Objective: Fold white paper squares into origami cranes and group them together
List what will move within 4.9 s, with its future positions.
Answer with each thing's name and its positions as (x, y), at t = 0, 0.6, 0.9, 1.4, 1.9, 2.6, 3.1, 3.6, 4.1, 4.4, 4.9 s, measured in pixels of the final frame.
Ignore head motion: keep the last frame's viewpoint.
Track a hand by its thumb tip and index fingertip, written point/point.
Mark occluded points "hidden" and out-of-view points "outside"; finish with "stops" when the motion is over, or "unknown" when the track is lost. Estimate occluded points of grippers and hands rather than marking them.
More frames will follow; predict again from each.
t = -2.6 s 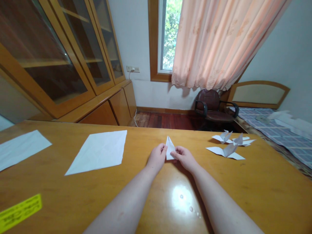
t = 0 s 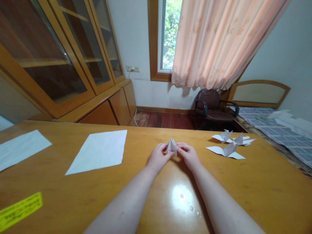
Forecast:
left hand: (173, 153)/(172, 149) (169, 149)/(167, 142) (169, 149)/(168, 140) (170, 149)/(169, 139) (170, 150)/(173, 148) (172, 150)/(169, 147) (170, 150)/(167, 149) (170, 150)/(167, 149) (171, 151)/(170, 151) (171, 148)/(173, 148) (171, 150)/(171, 147)

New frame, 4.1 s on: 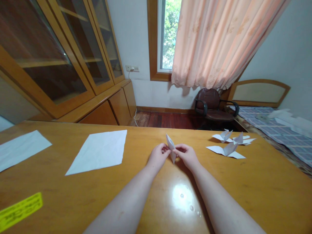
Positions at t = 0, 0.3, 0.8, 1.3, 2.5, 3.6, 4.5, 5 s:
white origami paper crane: (172, 148) (171, 146) (170, 146) (171, 147) (172, 149) (173, 152) (175, 157) (176, 158)
left hand: (171, 151)/(170, 151) (171, 148)/(173, 148) (171, 150)/(171, 147) (168, 148)/(167, 139) (168, 148)/(171, 150) (173, 151)/(171, 150) (171, 150)/(169, 140) (171, 151)/(169, 139)
right hand: (173, 151)/(172, 149) (174, 149)/(172, 148) (174, 149)/(174, 146) (175, 149)/(175, 139) (176, 148)/(173, 148) (173, 150)/(174, 153) (173, 150)/(172, 154) (172, 151)/(173, 156)

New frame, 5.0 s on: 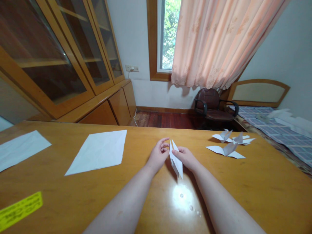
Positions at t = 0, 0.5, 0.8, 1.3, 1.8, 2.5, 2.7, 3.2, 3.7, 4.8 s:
left hand: (170, 151)/(169, 139) (170, 151)/(170, 147) (170, 151)/(170, 147) (170, 151)/(170, 148) (169, 150)/(170, 147) (169, 151)/(170, 148) (169, 151)/(171, 148) (170, 150)/(171, 148) (169, 149)/(171, 148) (168, 146)/(167, 147)
right hand: (172, 151)/(172, 156) (171, 152)/(173, 157) (171, 152)/(172, 157) (172, 152)/(172, 157) (170, 152)/(172, 158) (170, 153)/(171, 158) (170, 152)/(171, 157) (170, 153)/(171, 157) (169, 153)/(170, 157) (170, 158)/(169, 156)

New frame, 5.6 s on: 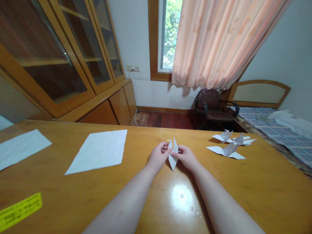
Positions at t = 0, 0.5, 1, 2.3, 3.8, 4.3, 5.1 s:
left hand: (171, 149)/(171, 146) (171, 149)/(171, 152) (170, 148)/(167, 151) (172, 149)/(173, 153) (171, 148)/(170, 155) stops
right hand: (171, 154)/(171, 151) (173, 150)/(173, 151) (174, 149)/(175, 153) (176, 148)/(176, 142) (179, 144)/(178, 144) stops

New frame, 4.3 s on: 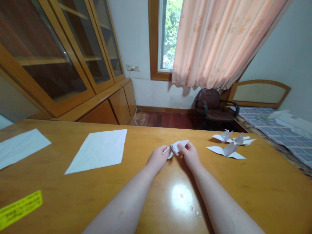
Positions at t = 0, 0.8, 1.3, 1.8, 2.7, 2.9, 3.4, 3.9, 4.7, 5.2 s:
right hand: (179, 144)/(179, 144) (178, 145)/(177, 145) (178, 145)/(177, 146) (177, 146)/(176, 147) (177, 146)/(176, 147) (177, 146)/(176, 147) (177, 146)/(176, 147) (177, 146)/(176, 147) (175, 148)/(176, 149) (176, 146)/(177, 150)

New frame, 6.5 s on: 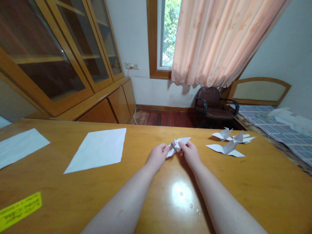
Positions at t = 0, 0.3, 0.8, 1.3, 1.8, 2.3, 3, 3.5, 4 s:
white origami paper crane: (175, 146) (176, 145) (176, 145) (172, 142) (172, 144) (217, 128) (252, 151) stops
left hand: (171, 147)/(169, 153) (171, 147)/(168, 154) (170, 146)/(168, 153) (167, 144)/(167, 150) (165, 143)/(167, 150) (165, 144)/(166, 149) (164, 143)/(162, 151) (164, 143)/(163, 150) (164, 147)/(165, 148)
right hand: (179, 142)/(179, 145) (180, 141)/(180, 145) (181, 140)/(181, 141) (175, 148)/(176, 147) (176, 147)/(178, 151) (218, 132)/(219, 139) (250, 151)/(255, 159) (260, 154)/(264, 160) (201, 160)/(198, 153)

